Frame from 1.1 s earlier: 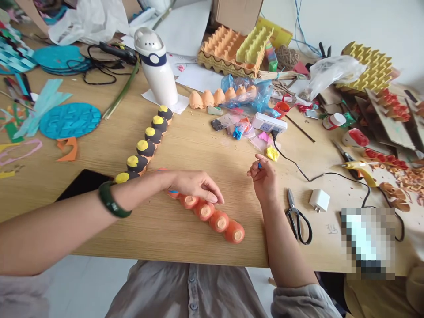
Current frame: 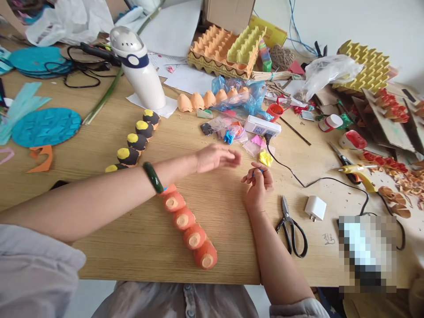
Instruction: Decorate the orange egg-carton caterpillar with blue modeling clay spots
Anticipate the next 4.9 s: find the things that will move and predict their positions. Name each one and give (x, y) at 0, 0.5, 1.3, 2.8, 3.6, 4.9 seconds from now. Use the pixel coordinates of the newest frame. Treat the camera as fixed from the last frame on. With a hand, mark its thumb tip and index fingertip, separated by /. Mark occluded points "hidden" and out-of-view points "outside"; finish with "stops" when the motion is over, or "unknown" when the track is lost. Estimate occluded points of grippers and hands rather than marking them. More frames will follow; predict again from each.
orange egg-carton caterpillar: (182, 215) (182, 215) (182, 215) (189, 212) stops
blue modeling clay lump: (256, 172) (249, 172) (251, 170) (212, 164) (218, 168) (206, 167)
left hand: (238, 159)/(241, 157) (211, 153)/(216, 152) (191, 130)/(199, 129) (194, 169)/(189, 151) (200, 176)/(201, 153) (200, 170)/(207, 162)
right hand: (254, 166)/(252, 166) (241, 164)/(240, 169) (244, 164)/(243, 168) (200, 159)/(204, 161) (212, 167)/(211, 166) (198, 169)/(206, 164)

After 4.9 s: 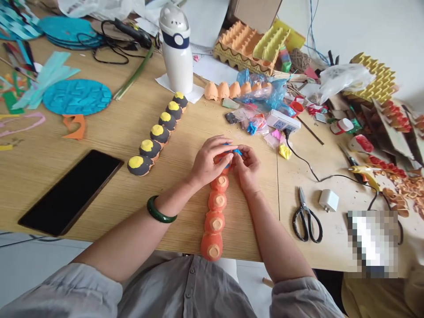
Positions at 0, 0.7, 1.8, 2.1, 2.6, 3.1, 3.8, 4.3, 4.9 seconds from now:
orange egg-carton caterpillar: (219, 194) (213, 184) stops
left hand: (231, 154)/(238, 147) (220, 150)/(218, 133) (231, 152)/(235, 150) (231, 149)/(230, 151) (229, 148)/(228, 152) (231, 150)/(230, 151) (231, 151)/(232, 151) (230, 149)/(232, 148) (230, 150)/(232, 147)

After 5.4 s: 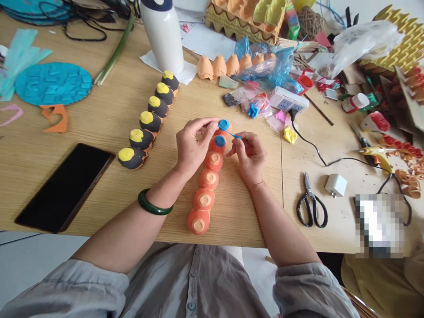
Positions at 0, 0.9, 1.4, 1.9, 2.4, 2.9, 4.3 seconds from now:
blue modeling clay lump: (235, 136) (224, 135) (218, 130) (206, 130) (203, 132) (202, 131) (209, 141)
small blue clay spot: hidden hidden (244, 134) (241, 135) (240, 135) (241, 135) (234, 137)
left hand: (218, 120)/(219, 120) (229, 140)/(235, 131) (215, 119)/(221, 112) (207, 99)/(214, 131) (207, 120)/(214, 115) (210, 113)/(214, 119) (242, 138)/(237, 136)
right hand: (235, 139)/(233, 139) (232, 141)/(229, 139) (247, 134)/(240, 136) (240, 136)/(237, 130) (239, 135)/(235, 131) (239, 136)/(238, 131) (237, 138)/(231, 143)

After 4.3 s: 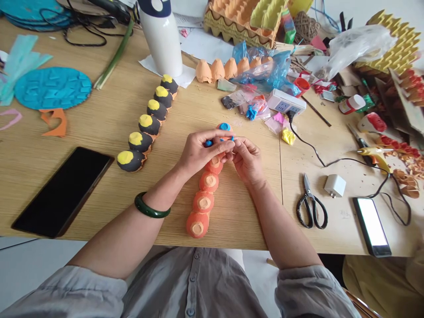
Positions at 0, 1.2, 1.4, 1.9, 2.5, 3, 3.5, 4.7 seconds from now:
blue modeling clay lump: (208, 143) hidden hidden hidden hidden (171, 213) hidden (200, 161)
small blue clay spot: (233, 139) (241, 137) (242, 136) (244, 139) (239, 139) (236, 193) (224, 165) (223, 156)
left hand: (240, 140)/(235, 138) (221, 116)/(218, 140) (219, 117)/(218, 138) (210, 125)/(216, 139) (208, 133)/(211, 143) (192, 207)/(196, 200) (207, 152)/(216, 152) (215, 156)/(219, 154)
right hand: (235, 140)/(229, 145) (237, 136)/(236, 134) (240, 135)/(239, 132) (239, 137)/(240, 133) (238, 137)/(237, 135) (232, 193)/(232, 187) (219, 164)/(224, 161) (226, 160)/(219, 153)

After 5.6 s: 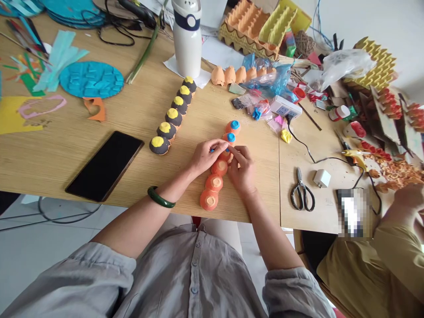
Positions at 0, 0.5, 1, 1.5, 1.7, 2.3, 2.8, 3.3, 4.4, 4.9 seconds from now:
orange egg-carton caterpillar: (221, 163) (221, 163) (221, 163) (221, 163) (221, 163) (221, 163) (234, 151) (243, 145) (239, 146) (240, 147)
blue modeling clay lump: (213, 150) (212, 150) (206, 142) (243, 140) (247, 146) (245, 146) (243, 146) hidden hidden hidden
small blue clay spot: hidden hidden (227, 148) (227, 148) (227, 148) (227, 148) (236, 140) (243, 135) hidden (245, 143)
left hand: (228, 143)/(229, 148) (229, 148)/(229, 147) (199, 116)/(217, 123) (218, 126)/(229, 124) (221, 137)/(220, 138) (223, 141)/(217, 140) (239, 148)/(227, 127) (235, 132)/(233, 130) (245, 147)/(241, 132) (245, 146)/(243, 132)
right hand: (233, 157)/(222, 147) (242, 145)/(237, 138) (242, 141)/(237, 136) (238, 141)/(236, 134) (249, 136)/(249, 133) (235, 137)/(233, 135) (249, 126)/(240, 128) (250, 128)/(242, 140) (246, 140)/(238, 147) (246, 142)/(241, 149)

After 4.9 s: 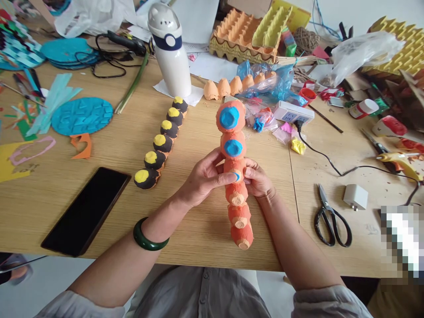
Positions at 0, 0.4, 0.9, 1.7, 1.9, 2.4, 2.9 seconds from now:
small blue clay spot: (237, 177) (233, 176) (230, 176) (230, 174) (229, 173) (226, 175) (227, 176)
left hand: (239, 177)/(238, 155) (232, 169)/(238, 155) (234, 166)/(236, 155) (237, 177)/(236, 153) (234, 178)/(235, 152) (227, 165)/(232, 154) (234, 170)/(233, 157)

